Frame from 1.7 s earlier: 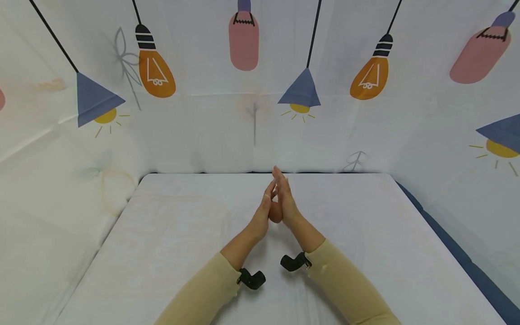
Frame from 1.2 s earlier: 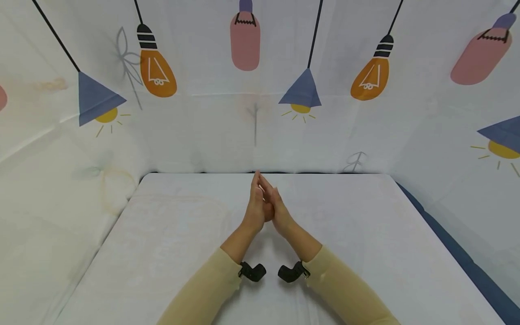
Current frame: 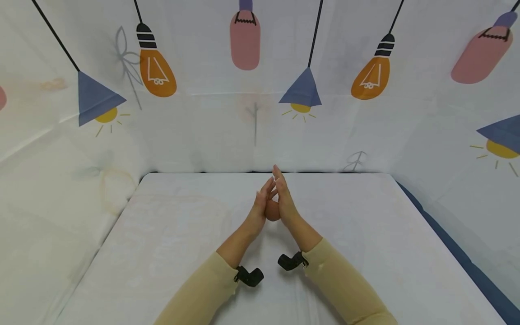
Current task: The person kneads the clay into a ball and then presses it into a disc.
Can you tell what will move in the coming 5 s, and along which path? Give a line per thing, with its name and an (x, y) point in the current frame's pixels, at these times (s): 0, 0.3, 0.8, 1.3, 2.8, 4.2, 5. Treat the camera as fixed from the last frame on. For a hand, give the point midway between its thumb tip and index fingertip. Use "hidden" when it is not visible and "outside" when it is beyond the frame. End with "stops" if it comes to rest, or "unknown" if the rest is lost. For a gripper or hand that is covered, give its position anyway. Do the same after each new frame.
left hand: (267, 184) (262, 179) (258, 179) (269, 186) (267, 187) (257, 180) (259, 181)
right hand: (277, 172) (269, 179) (273, 178) (278, 171) (278, 172) (270, 183) (272, 177)

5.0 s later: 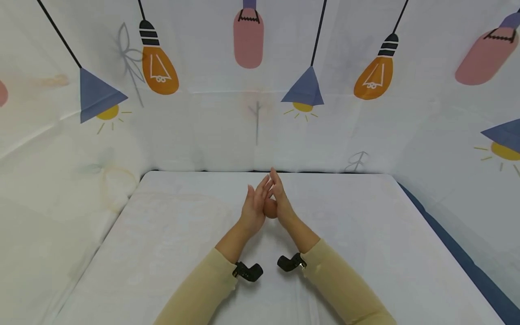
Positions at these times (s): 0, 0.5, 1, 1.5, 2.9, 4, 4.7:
left hand: (261, 180) (263, 182) (272, 184) (258, 178) (257, 179) (272, 188) (267, 183)
right hand: (274, 176) (274, 183) (280, 172) (268, 181) (264, 180) (275, 173) (275, 173)

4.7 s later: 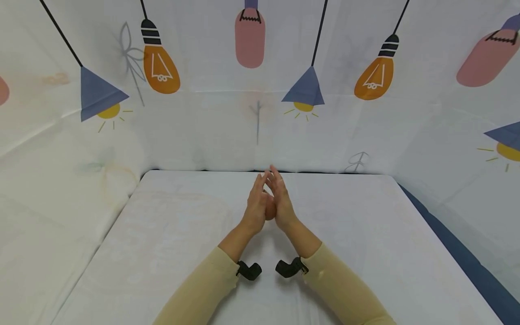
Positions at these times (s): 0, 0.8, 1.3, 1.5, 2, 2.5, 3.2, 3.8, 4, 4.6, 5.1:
left hand: (267, 183) (260, 183) (254, 178) (260, 182) (268, 184) (259, 179) (268, 186) (271, 186) (265, 182) (263, 181) (270, 187)
right hand: (275, 173) (267, 177) (263, 183) (269, 177) (270, 174) (265, 181) (277, 173) (276, 175) (271, 179) (275, 178) (283, 169)

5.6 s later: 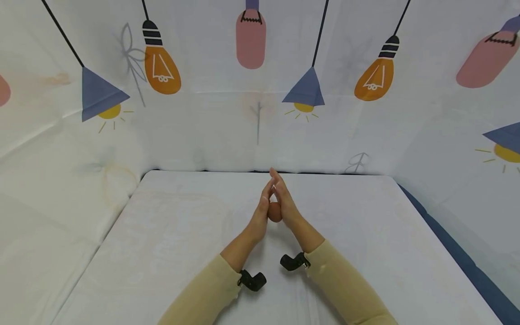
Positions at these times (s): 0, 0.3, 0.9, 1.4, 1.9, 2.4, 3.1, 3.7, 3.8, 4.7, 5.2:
left hand: (270, 187) (263, 182) (268, 187) (275, 190) (265, 182) (255, 180) (277, 192) (262, 181) (261, 180) (275, 192) (268, 184)
right hand: (275, 175) (266, 182) (276, 175) (280, 171) (266, 184) (265, 185) (282, 169) (269, 182) (267, 183) (286, 168) (274, 178)

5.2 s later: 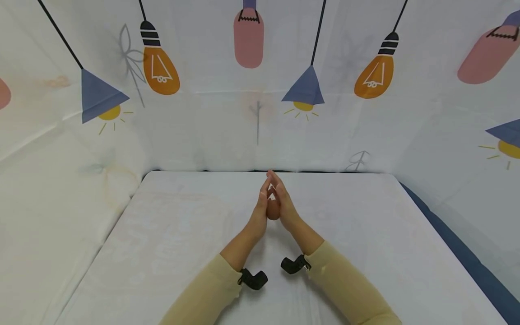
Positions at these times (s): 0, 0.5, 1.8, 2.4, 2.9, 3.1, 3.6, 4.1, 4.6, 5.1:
left hand: (267, 183) (256, 179) (268, 185) (268, 185) (273, 189) (269, 184) (259, 181) (260, 183) (272, 192) (263, 185)
right hand: (274, 177) (267, 184) (278, 175) (283, 174) (282, 170) (277, 174) (270, 182) (271, 184) (282, 170) (267, 180)

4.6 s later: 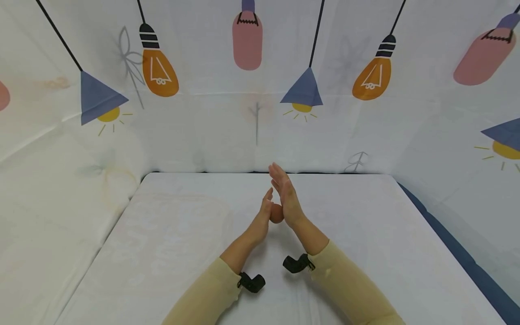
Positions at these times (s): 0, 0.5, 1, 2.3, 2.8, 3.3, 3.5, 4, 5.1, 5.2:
brown clay ball: (276, 213) (271, 212) (266, 215) (273, 211) (265, 215) (271, 214) stops
left hand: (271, 193) (263, 187) (254, 183) (267, 188) (257, 182) (266, 189) (271, 191) (262, 185) (268, 190) (270, 192)
right hand: (281, 171) (266, 181) (263, 189) (272, 177) (263, 187) (276, 179) (281, 176) (269, 181) (277, 174) (278, 173)

